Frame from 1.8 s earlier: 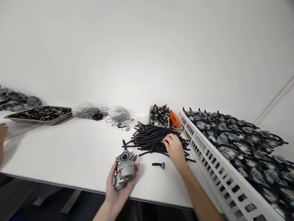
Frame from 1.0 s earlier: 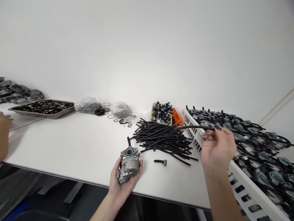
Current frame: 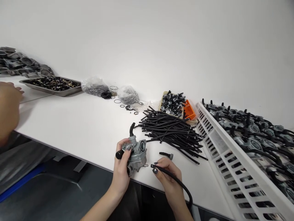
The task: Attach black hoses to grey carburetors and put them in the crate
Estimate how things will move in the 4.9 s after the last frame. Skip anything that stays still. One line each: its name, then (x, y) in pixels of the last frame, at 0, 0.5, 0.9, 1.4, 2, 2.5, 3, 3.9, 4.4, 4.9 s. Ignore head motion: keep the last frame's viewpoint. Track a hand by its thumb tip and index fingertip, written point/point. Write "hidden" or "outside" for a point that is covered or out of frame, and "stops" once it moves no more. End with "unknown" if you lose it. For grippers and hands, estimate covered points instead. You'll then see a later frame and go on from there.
grey carburetor: (135, 155) (137, 158) (136, 158) (137, 157) (139, 160) (139, 160) (137, 159) (143, 170) (147, 170) (148, 171)
long black rubber hose: (177, 180) (177, 179) (179, 182) (179, 184) (184, 185) (173, 191) (168, 196) (159, 155) (158, 157) (147, 147)
left hand: (129, 147)/(128, 140) (132, 150)/(130, 145) (131, 150)/(131, 148) (130, 151)/(130, 148) (135, 153)/(133, 150) (134, 155)/(134, 151) (129, 153)/(131, 151) (134, 158)/(134, 155) (136, 148)/(145, 146) (138, 147)/(145, 148)
right hand: (155, 169)/(156, 172) (152, 169)/(157, 175) (149, 170)/(154, 177) (148, 166)/(155, 176) (153, 163)/(160, 180) (152, 165)/(155, 181) (151, 167)/(154, 181) (153, 168)/(162, 161) (155, 175)/(159, 149) (158, 183)/(160, 147)

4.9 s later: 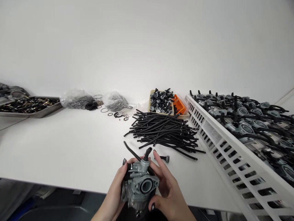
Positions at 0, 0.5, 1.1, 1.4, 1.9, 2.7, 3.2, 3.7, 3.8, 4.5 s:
grey carburetor: (141, 187) (142, 190) (141, 193) (141, 192) (140, 188) (134, 170) (133, 167) stops
long black rubber hose: (138, 158) (136, 163) (132, 167) (131, 166) (129, 171) (133, 166) (134, 162) stops
left hand: (127, 160)/(137, 157) (127, 158)/(139, 158) (129, 159)/(141, 158) (128, 158)/(141, 158) (129, 166)/(140, 154) (132, 164)/(131, 148) (136, 163)/(130, 148) (137, 162)/(132, 148) (137, 163)/(132, 148) (139, 164)/(133, 149)
right hand: (151, 202)/(153, 154) (154, 208)/(150, 155) (153, 212)/(148, 157) (154, 216)/(146, 158) (149, 203)/(151, 152) (157, 171)/(153, 159) (147, 189)/(144, 181) (153, 174)/(148, 175) (153, 175)/(148, 176) (153, 175)/(147, 179)

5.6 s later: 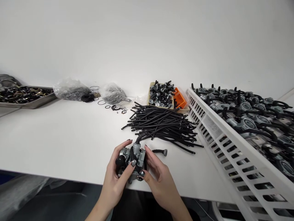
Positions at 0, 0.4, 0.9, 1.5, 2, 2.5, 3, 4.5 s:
grey carburetor: (133, 163) (131, 164) (131, 164) (132, 167) (133, 166) (125, 163) (121, 163) hidden
long black rubber hose: (134, 157) (130, 161) (130, 161) (130, 164) (132, 166) (124, 164) (118, 169) hidden
left hand: (134, 157)/(130, 142) (127, 155)/(127, 143) (125, 156)/(126, 145) (127, 157)/(128, 145) (128, 155)/(128, 146) (118, 149)/(124, 142) (113, 148)/(124, 142) unknown
right hand: (141, 169)/(145, 145) (141, 174)/(144, 153) (142, 172)/(141, 175) (145, 173)/(143, 179) (143, 173)/(142, 177) (151, 166)/(148, 158) (152, 163)/(148, 162) unknown

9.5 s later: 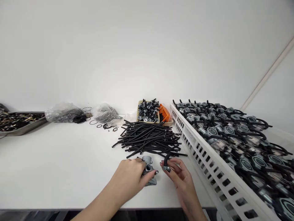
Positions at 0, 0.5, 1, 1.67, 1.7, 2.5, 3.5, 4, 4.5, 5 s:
metal cap with short curved black hose: (166, 161) (168, 162) (178, 163) (182, 162) stops
grey carburetor: (148, 171) (146, 169) (159, 172) (162, 165) (162, 165) (157, 161) (157, 162) stops
left hand: (153, 171)/(142, 178) (149, 187)/(149, 155) (162, 185)/(160, 159) (166, 178)/(165, 154) (167, 179)/(165, 154) (164, 176)/(164, 150) stops
right hand: (169, 166)/(170, 161) (169, 167)/(171, 158) (177, 165)/(176, 160) (180, 161)/(180, 159) (180, 161)/(180, 159) (182, 164)/(182, 160) (179, 166)/(179, 160) (179, 164)/(179, 160) stops

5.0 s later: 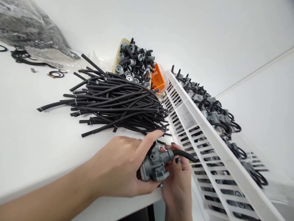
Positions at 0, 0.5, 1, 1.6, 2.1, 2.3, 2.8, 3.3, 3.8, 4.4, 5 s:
metal cap with short curved black hose: (181, 153) (181, 155) (182, 154) (181, 151) (178, 151) (178, 148) (177, 147) (176, 147) (177, 148) stops
right hand: (175, 154)/(171, 146) (173, 154)/(168, 145) (180, 159)/(170, 147) (173, 155)/(169, 146) (170, 154)/(166, 145) (175, 153)/(167, 145) (172, 154)/(167, 145) (170, 152)/(165, 144) (177, 155)/(169, 145) (170, 152)/(166, 144) (174, 153)/(167, 146)

